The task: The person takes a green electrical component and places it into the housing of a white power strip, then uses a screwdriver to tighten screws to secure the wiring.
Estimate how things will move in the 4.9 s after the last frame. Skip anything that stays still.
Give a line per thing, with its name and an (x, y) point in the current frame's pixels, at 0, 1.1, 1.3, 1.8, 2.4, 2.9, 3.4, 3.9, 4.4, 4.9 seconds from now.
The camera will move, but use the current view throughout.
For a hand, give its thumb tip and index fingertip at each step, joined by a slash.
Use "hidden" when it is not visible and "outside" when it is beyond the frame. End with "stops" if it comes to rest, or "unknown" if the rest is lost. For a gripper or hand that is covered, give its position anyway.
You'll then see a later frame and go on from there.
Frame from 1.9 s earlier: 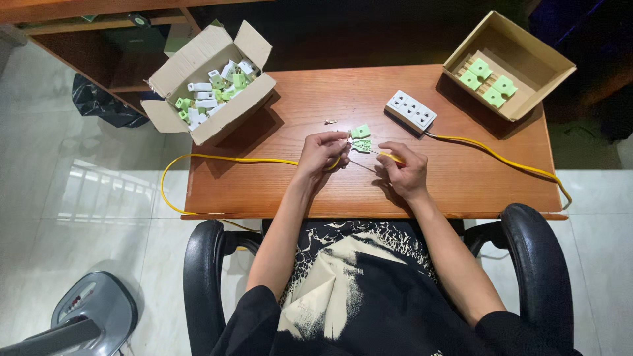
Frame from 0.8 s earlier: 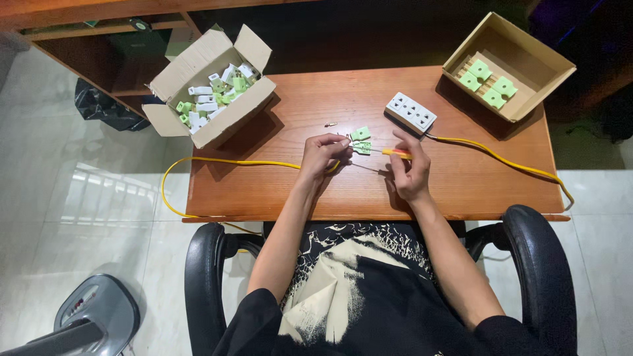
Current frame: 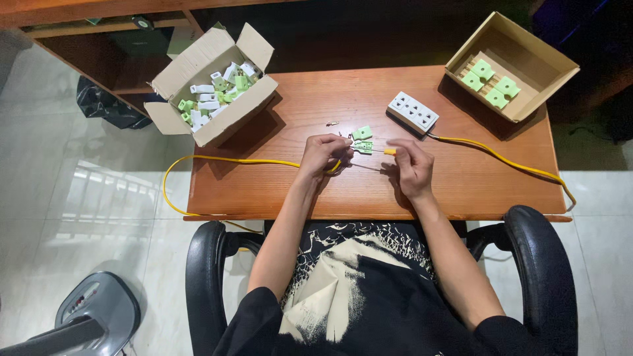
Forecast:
yellow and red screwdriver: (387, 151) (393, 141) (355, 140) stops
brass plug pin: (352, 145) (350, 142) (351, 144) (351, 145) (352, 156) (348, 115) stops
left hand: (351, 144)/(352, 141) (350, 139)/(349, 139) (351, 145)/(352, 144) (346, 153)/(346, 138) (340, 150)/(332, 134) (342, 154)/(336, 133) (343, 156)/(337, 137) (354, 166)/(351, 147) (350, 167)/(350, 146) (350, 169)/(346, 148)
right hand: (397, 147)/(387, 141) (398, 145)/(401, 138) (367, 149)/(363, 138) (367, 135)/(363, 138) (361, 163)/(363, 157) (349, 117)/(355, 115) (351, 148)/(346, 143) (351, 161)/(351, 158) (358, 152)/(360, 149) (351, 159)/(355, 157)

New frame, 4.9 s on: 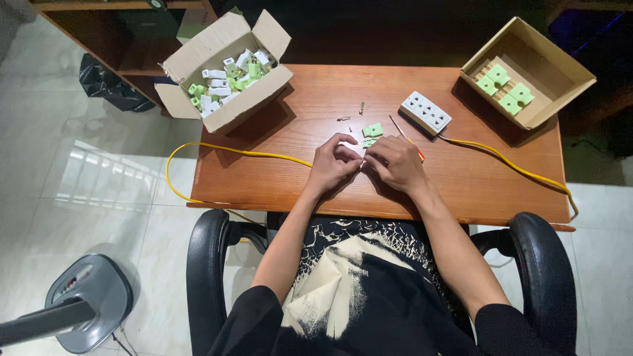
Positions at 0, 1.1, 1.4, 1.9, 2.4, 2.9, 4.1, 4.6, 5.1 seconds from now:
yellow and red screwdriver: (407, 138) (407, 138) (407, 138) (407, 138) (407, 138) (407, 138) (423, 139) (414, 159) (405, 156)
yellow power cable: (256, 154) (257, 154) (257, 156) (257, 154) (258, 148) (229, 134) (234, 133) stops
brass plug pin: (343, 119) (343, 119) (343, 119) (343, 119) (343, 119) (343, 119) (349, 141) (358, 141) (354, 141)
left hand: (360, 166)/(358, 145) (362, 165)/(360, 143) (361, 162)/(354, 140) (362, 163)/(354, 138) (361, 159)/(355, 137) (327, 110)/(321, 93) (342, 146)/(351, 135) (354, 144)/(358, 142) (351, 144)/(361, 144)
right hand: (362, 157)/(367, 155) (365, 158)/(365, 159) (365, 156)/(366, 156) (362, 161)/(366, 152) (363, 161)/(364, 160) (367, 153)/(365, 142) (412, 149)/(413, 138) (403, 154)/(398, 144) (387, 161)/(389, 155)

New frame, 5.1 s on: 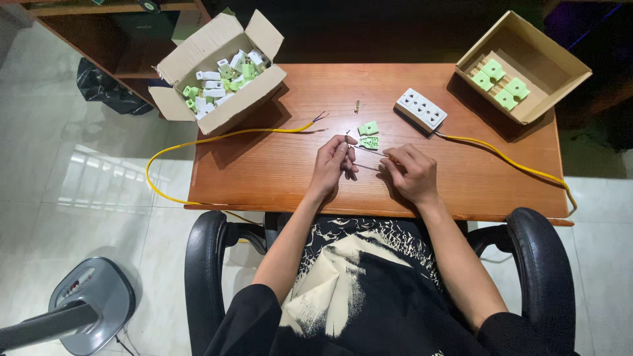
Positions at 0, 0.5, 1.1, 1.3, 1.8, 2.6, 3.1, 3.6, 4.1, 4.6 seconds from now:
yellow and red screwdriver: (386, 156) (384, 155) (390, 152) (391, 155) (392, 151) (392, 153) (391, 155) (391, 154) (395, 150) (406, 146)
brass plug pin: (348, 139) (351, 142) (357, 148) (358, 150) (359, 150) (359, 150) (359, 151) (358, 150) (355, 145) (354, 113)
left hand: (345, 143)/(356, 142) (347, 144)/(352, 132) (348, 146)/(361, 143) (349, 147)/(363, 144) (350, 147)/(364, 146) (351, 148)/(365, 146) (350, 148)/(364, 146) (349, 148)/(363, 146) (348, 144)/(360, 143) (353, 120)/(353, 112)
right hand: (382, 159)/(383, 153) (382, 159)/(381, 152) (393, 151)/(401, 144) (400, 155)/(401, 142) (393, 151)/(405, 147) (394, 149)/(404, 151) (389, 152)/(403, 155) (389, 153)/(402, 153) (393, 151)/(403, 150) (403, 145)/(412, 146)

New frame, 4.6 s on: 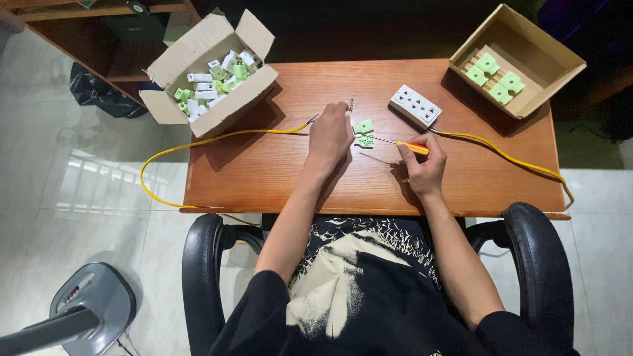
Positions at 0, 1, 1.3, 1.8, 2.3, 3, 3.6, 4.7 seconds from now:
yellow and red screwdriver: (400, 144) (390, 153) stops
brass plug pin: (347, 112) (344, 138) stops
brass plug pin: (351, 104) (352, 146) stops
left hand: (347, 119)/(346, 111) (347, 144)/(358, 142) stops
right hand: (397, 144)/(406, 144) (390, 153)/(397, 150) (388, 155)/(395, 151) (390, 155)/(396, 152) (387, 161)/(400, 153) (389, 152)/(400, 155) (382, 157)/(401, 150) (384, 159)/(401, 147)

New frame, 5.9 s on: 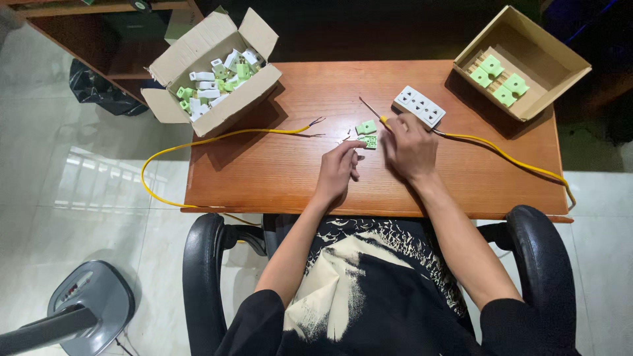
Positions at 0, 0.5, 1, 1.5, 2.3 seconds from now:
brass plug pin: (362, 147) (374, 148) (381, 144) stops
left hand: (351, 148)/(365, 146) (367, 144)/(375, 147) (366, 153)/(366, 145) (363, 153)/(367, 150) (351, 145)/(353, 135)
right hand: (383, 131)/(387, 125) (376, 153)/(374, 149) (381, 143)/(382, 140) (382, 144)/(382, 144) (394, 141)/(382, 135)

